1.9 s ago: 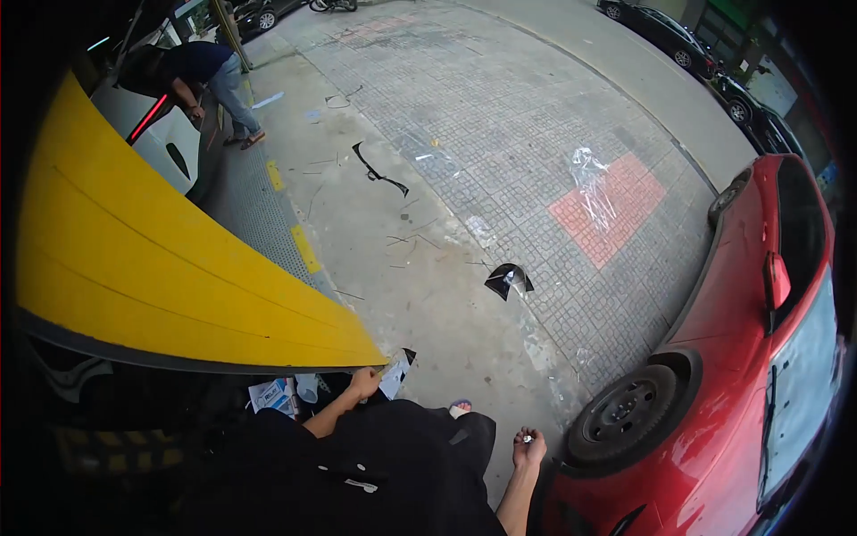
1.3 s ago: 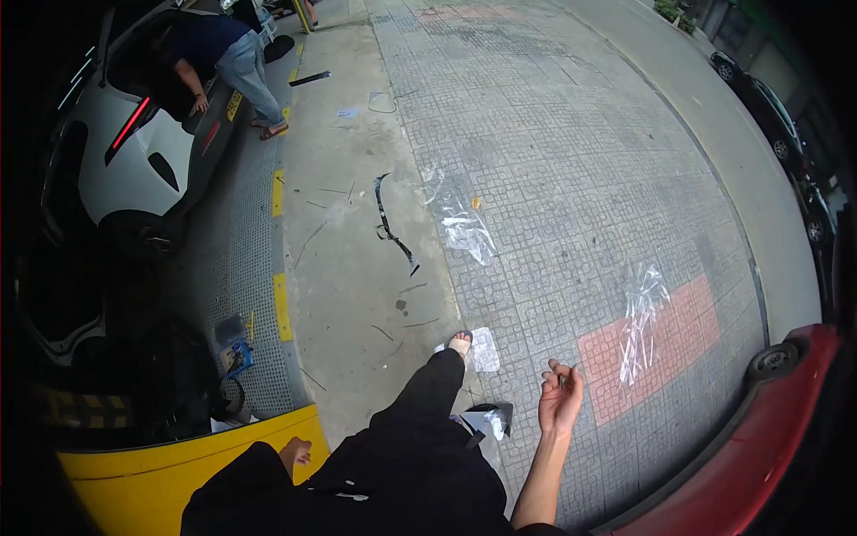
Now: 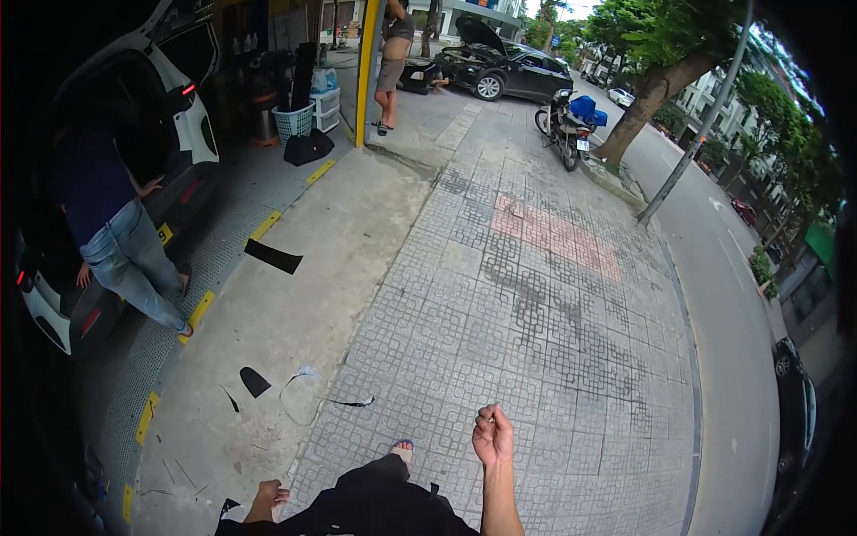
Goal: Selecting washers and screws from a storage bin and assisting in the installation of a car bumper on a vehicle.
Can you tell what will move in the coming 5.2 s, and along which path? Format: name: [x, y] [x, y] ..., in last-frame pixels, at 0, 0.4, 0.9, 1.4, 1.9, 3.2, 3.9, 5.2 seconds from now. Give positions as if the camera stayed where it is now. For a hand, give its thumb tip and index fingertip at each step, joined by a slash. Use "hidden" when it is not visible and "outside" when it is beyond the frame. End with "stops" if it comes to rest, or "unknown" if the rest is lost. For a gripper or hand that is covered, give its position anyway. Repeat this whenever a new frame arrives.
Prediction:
small metal washers and screws: [477, 460] [507, 230] [488, 168] [489, 115] [482, 97] [463, 69] [448, 75] [441, 83]
left hand: [281, 478]/[285, 481] [439, 213]/[445, 220] [454, 163]/[458, 169] [459, 119]/[461, 124] [462, 95]/[464, 98] [462, 68]/[465, 69] [446, 74]/[447, 75] [438, 83]/[438, 83]
right hand: [504, 407]/[498, 418] [513, 222]/[506, 221] [490, 162]/[482, 160] [493, 114]/[489, 110] [483, 96]/[481, 94] [469, 59]/[469, 58] [466, 66]/[467, 68] [456, 82]/[457, 84]

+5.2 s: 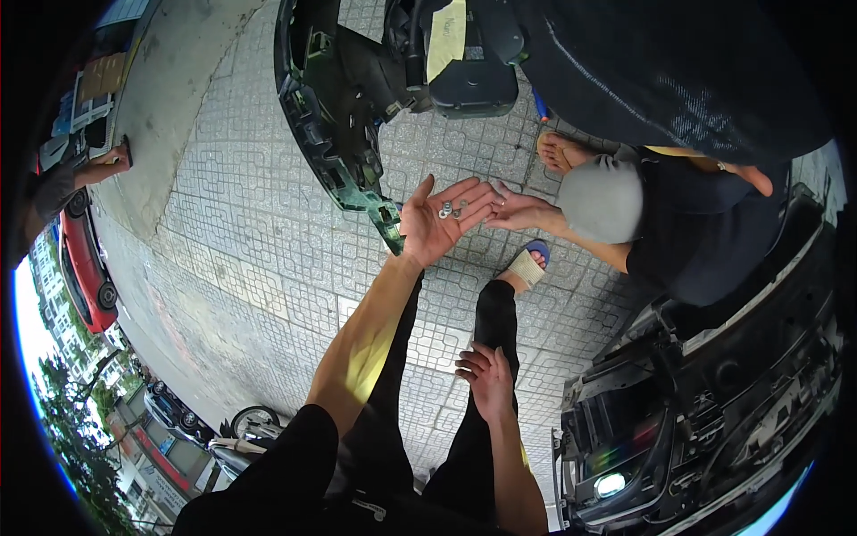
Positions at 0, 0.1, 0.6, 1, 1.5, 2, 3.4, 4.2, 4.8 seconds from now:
left hand: [431, 180]/[477, 180] [433, 179]/[477, 185] [450, 197]/[467, 202] [463, 213]/[464, 204] [455, 226]/[454, 212] [440, 292]/[443, 284] [291, 397]/[313, 379] [293, 373]/[298, 359] [613, 220]/[627, 192]
right hand: [502, 350]/[472, 346] [495, 349]/[465, 346] [495, 352]/[470, 349] [494, 354]/[474, 350] [499, 350]/[482, 347] [487, 340]/[485, 331] [478, 404]/[460, 390] [570, 481]/[561, 478] [693, 436]/[685, 438]

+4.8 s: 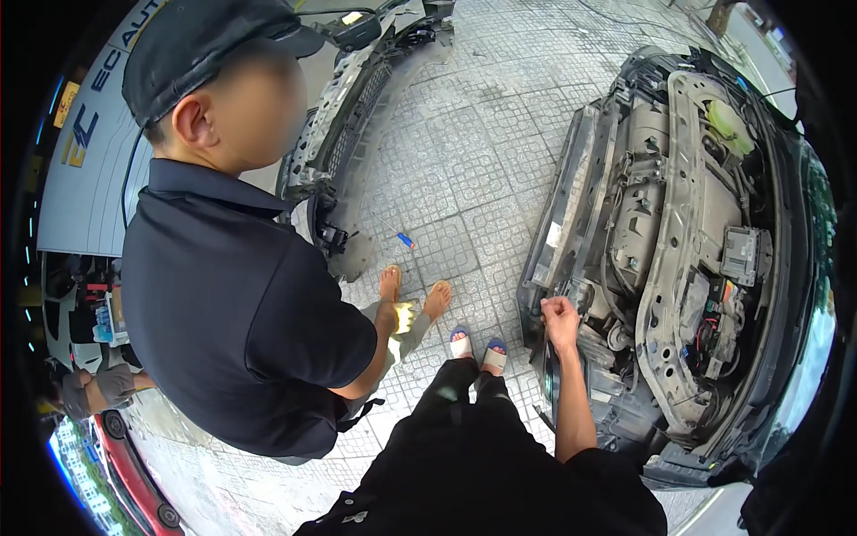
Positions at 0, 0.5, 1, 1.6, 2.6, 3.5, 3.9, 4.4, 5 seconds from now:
black car front bumper: [341, 114] [341, 114] [341, 114] [341, 114] [377, 47] [373, 64] [391, 43] [456, 60] [495, 89]
left hand: [416, 264]/[414, 250] [387, 306]/[382, 301] [425, 216]/[430, 221] [469, 27]/[472, 31] outside outside outside outside [578, 0]/[574, 15]
right hand: [547, 304]/[549, 310] [530, 224]/[534, 224] [577, 105]/[579, 109] outside outside outside outside outside/[458, 5] [513, 10]/[513, 21]

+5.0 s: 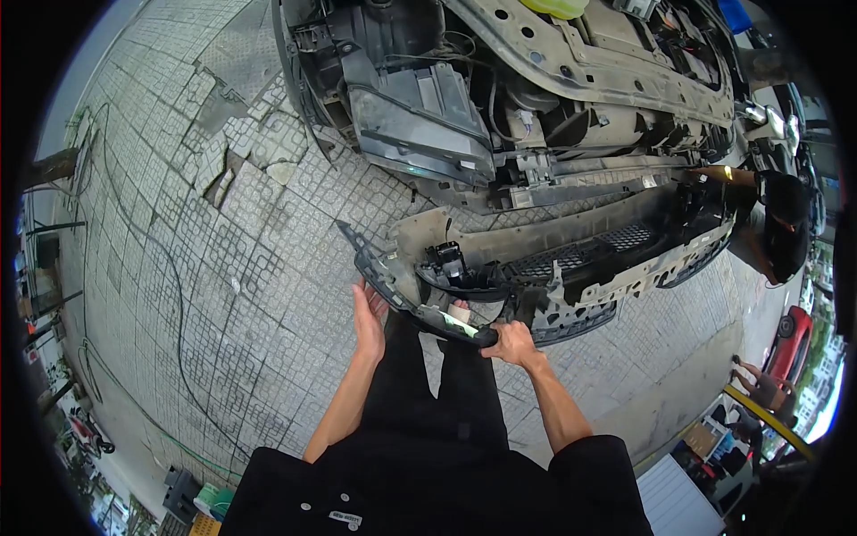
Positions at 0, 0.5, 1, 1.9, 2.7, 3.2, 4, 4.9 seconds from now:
black car front bumper: [576, 275] [561, 270] [554, 288] [547, 305] stops
left hand: [355, 292]/[368, 283] [332, 265]/[353, 259] [448, 249]/[444, 246] [444, 228]/[442, 225] [447, 226]/[441, 220] [454, 226]/[447, 220] stops
right hand: [482, 353]/[491, 337] [480, 363]/[489, 341] [475, 321]/[474, 313] [456, 202]/[461, 193] [462, 216]/[459, 213] [464, 213]/[456, 212] [450, 217]/[446, 217] [448, 222]/[439, 217]

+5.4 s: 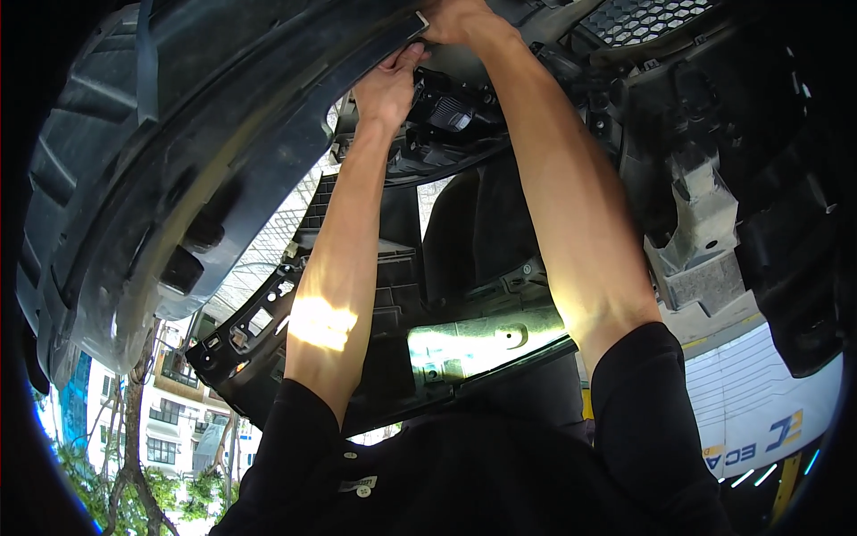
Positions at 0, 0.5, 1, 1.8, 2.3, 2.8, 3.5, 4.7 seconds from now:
black car front bumper: [683, 147] [683, 147] [683, 147] [683, 147] [683, 147] [683, 147] [752, 95] hidden
left hand: [420, 44]/[401, 32] [479, 42]/[470, 33] [415, 66]/[407, 58] outside [419, 84]/[400, 72] [433, 84]/[414, 75] [475, 207]/[476, 186] [154, 367]/[176, 326]
right hand: [400, 31]/[406, 9] [475, 40]/outside [412, 49]/[431, 15] [420, 39]/[441, 23] [406, 59]/[429, 49] [422, 41]/[418, 33] [526, 362]/[558, 299] [301, 401]/[363, 333]

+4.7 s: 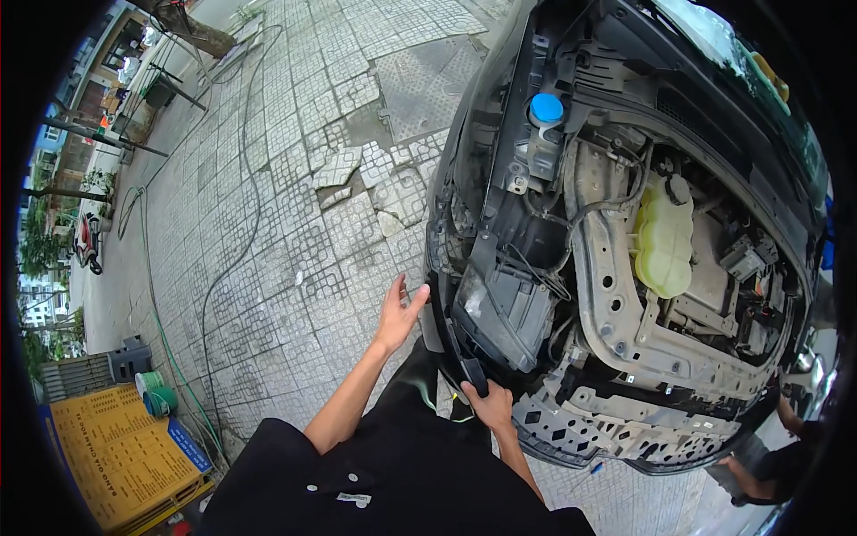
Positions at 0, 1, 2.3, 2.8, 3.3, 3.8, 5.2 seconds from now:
black car front bumper: [589, 429] [617, 426] [608, 426] [604, 422] [600, 422] [612, 435] [571, 349]
left hand: [425, 289]/[407, 276] [463, 260]/[437, 224] [436, 212]/[435, 220] [449, 187]/[447, 180] [461, 188]/[448, 177] [446, 182]/[440, 186] [486, 347]/[493, 350]
right hand: [465, 382]/[482, 388] [487, 379]/[506, 387] [488, 377]/[505, 387] [489, 384]/[503, 385] [490, 385]/[505, 386] [489, 382]/[503, 386] [546, 345]/[536, 344]

